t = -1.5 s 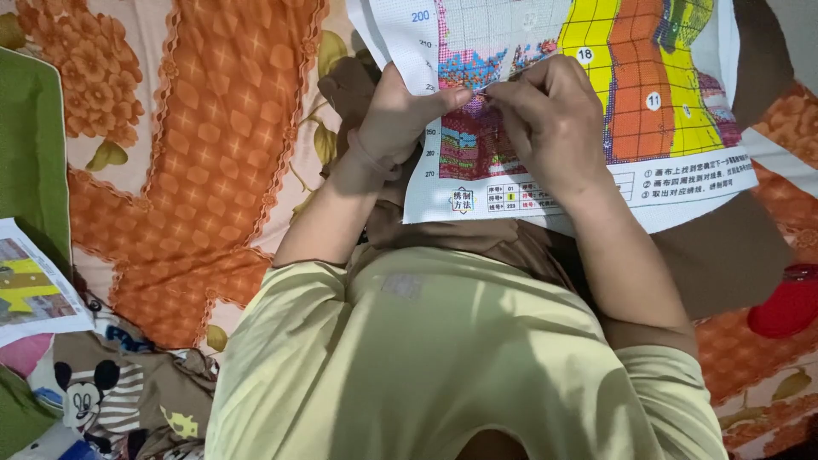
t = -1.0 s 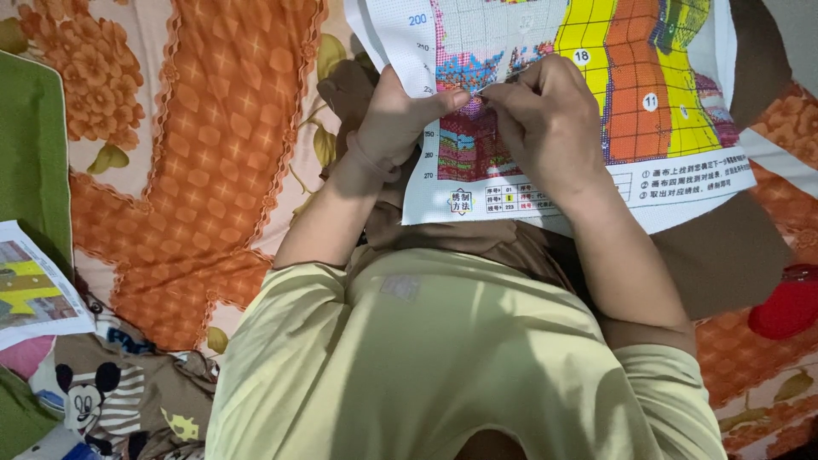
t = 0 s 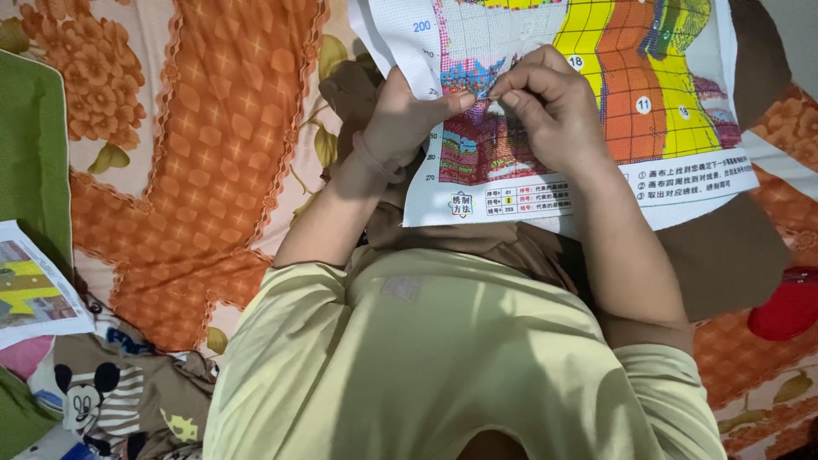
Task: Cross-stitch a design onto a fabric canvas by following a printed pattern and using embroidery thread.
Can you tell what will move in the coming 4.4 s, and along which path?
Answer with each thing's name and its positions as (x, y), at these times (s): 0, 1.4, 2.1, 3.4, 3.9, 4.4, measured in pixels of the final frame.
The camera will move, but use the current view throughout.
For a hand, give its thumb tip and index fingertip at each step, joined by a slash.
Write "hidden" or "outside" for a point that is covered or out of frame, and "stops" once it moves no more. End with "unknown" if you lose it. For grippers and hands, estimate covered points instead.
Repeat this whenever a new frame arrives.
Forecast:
needle with pale embroidery thread: (484, 98) (541, 127) (488, 96) (470, 100) (640, 127) (523, 129)
left hand: (469, 96)/(451, 41) (470, 91)/(442, 33) (471, 93)/(457, 48) (466, 95)/(463, 52) (472, 91)/(449, 39) (474, 93)/(451, 39)
right hand: (503, 92)/(494, 94) (559, 115)/(556, 128) (509, 93)/(497, 83) (480, 106)/(480, 97) (760, 95)/(724, 115) (541, 130)/(537, 136)

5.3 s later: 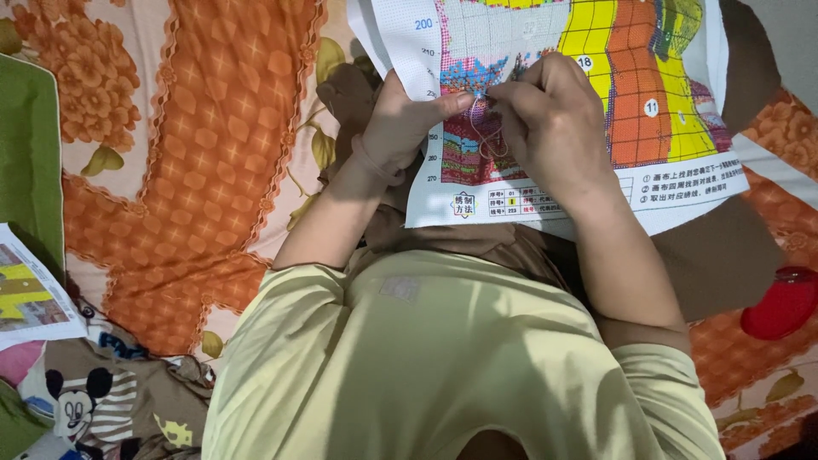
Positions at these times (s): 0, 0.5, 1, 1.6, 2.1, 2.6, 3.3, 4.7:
needle with pale embroidery thread: (483, 97) (486, 100) (483, 100) (500, 84) (617, 31) (484, 96) (482, 95) (502, 81)
right hand: (500, 94)/(495, 85) (504, 88)/(493, 87) (496, 91)/(493, 91) (532, 63)/(529, 69) (705, 13)/(686, 14) (508, 98)/(492, 88) (502, 94)/(492, 86) (533, 79)/(530, 82)

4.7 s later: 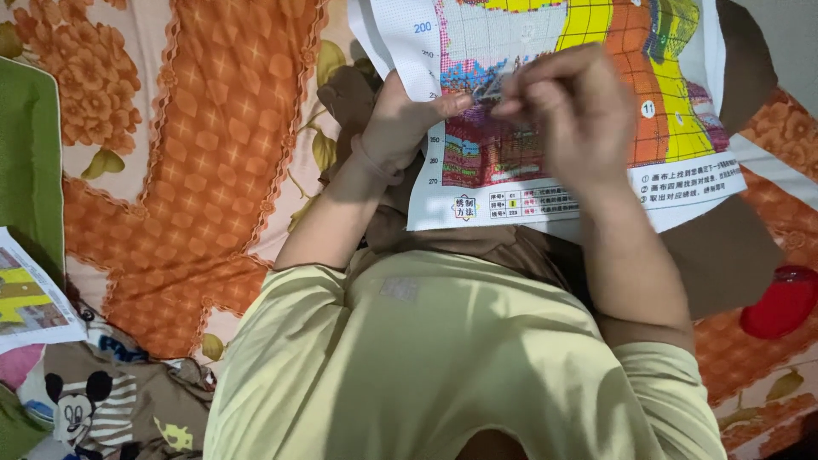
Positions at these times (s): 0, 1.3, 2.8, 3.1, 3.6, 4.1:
needle with pale embroidery thread: (498, 87) (482, 102) (484, 104) (483, 104) (483, 104) (477, 101)
left hand: (467, 101)/(445, 40) (468, 103)/(454, 40) (469, 103)/(456, 48) (470, 103)/(456, 44) (470, 104)/(455, 47) (469, 106)/(460, 58)
right hand: (529, 84)/(526, 88) (505, 107)/(487, 98) (504, 101)/(494, 100) (502, 100)/(494, 98) (505, 100)/(494, 100) (481, 99)/(483, 101)

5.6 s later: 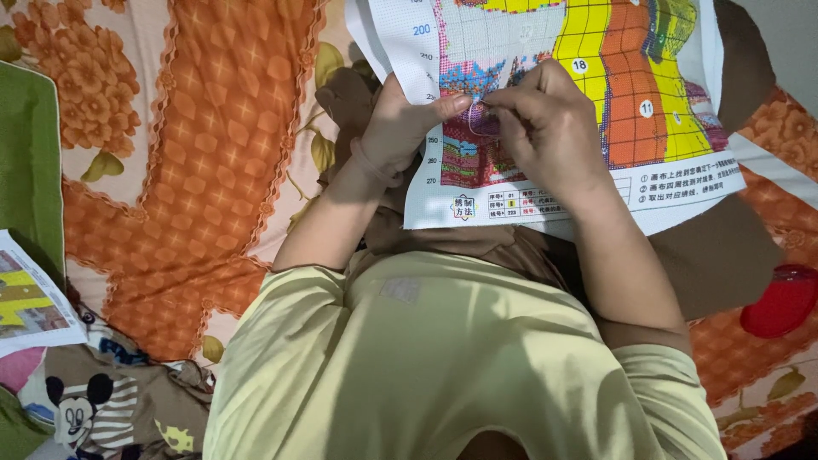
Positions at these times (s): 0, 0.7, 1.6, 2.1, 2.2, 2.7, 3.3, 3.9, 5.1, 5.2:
needle with pale embroidery thread: (479, 103) (480, 106) (604, 121) (482, 97) (480, 96) (478, 96) (478, 96) (481, 98) (597, 115) (645, 64)
right hand: (503, 106)/(489, 96) (498, 97)/(488, 97) (630, 95)/(654, 96) (501, 103)/(493, 94) (501, 103)/(491, 94) (497, 100)/(487, 89) (498, 90)/(485, 86) (492, 85)/(483, 91) (709, 59)/(700, 74) (790, 29)/(770, 15)

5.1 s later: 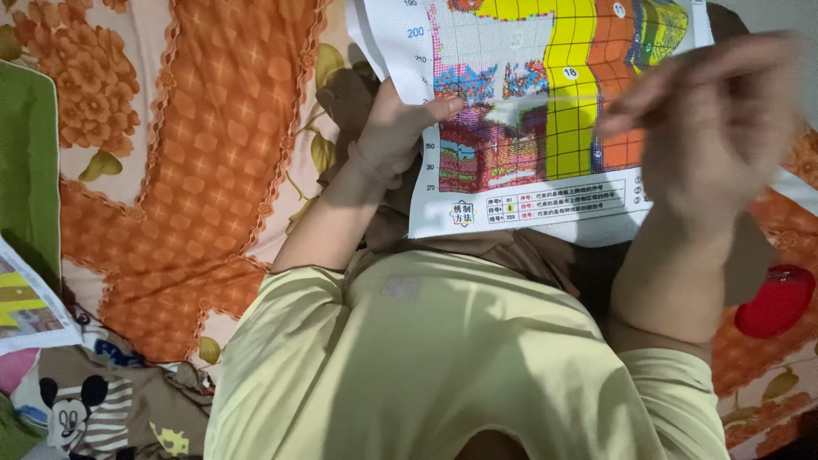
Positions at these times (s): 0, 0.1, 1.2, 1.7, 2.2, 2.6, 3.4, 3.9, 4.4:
needle with pale embroidery thread: (596, 121) (642, 72) (470, 103) (474, 100) (478, 101) (480, 103) (578, 144) (476, 103) (473, 103)
right hand: (704, 68)/(695, 82) (781, 40)/(762, 26) (494, 105)/(478, 97) (493, 96)/(487, 97) (496, 94)/(488, 96) (497, 97)/(490, 96) (627, 129)/(640, 125) (498, 102)/(487, 95) (497, 107)/(480, 94)

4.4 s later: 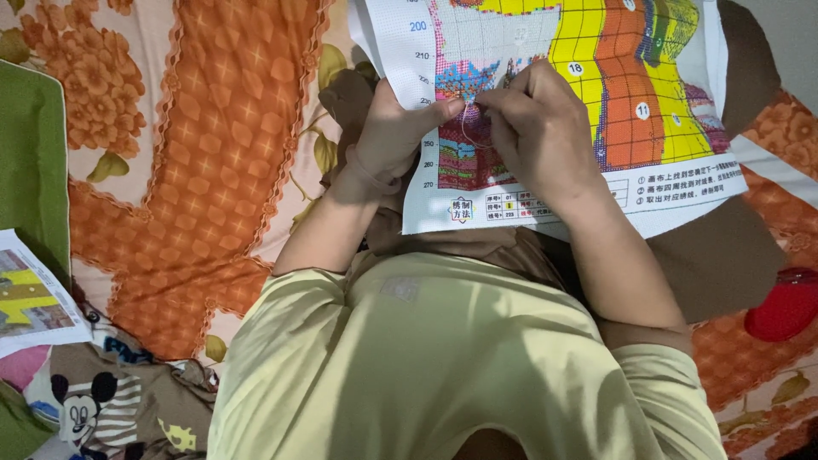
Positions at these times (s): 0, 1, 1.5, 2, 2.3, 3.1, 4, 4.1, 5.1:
needle with pale embroidery thread: (473, 102) (479, 106) (479, 108) (479, 108) (475, 106) (478, 104) (602, 44) (571, 51) (464, 106)
left hand: (460, 102)/(451, 52) (463, 107)/(456, 51) (463, 108)/(455, 56) (463, 108)/(456, 54) (459, 105)/(452, 53) (462, 105)/(455, 53) (455, 106)/(445, 67) stops
right hand: (496, 107)/(480, 94) (495, 97)/(489, 98) (494, 97)/(487, 98) (492, 99)/(488, 98) (491, 96)/(484, 96) (494, 97)/(489, 95) (731, 1)/outside (660, 19)/(650, 24) (492, 102)/(475, 99)

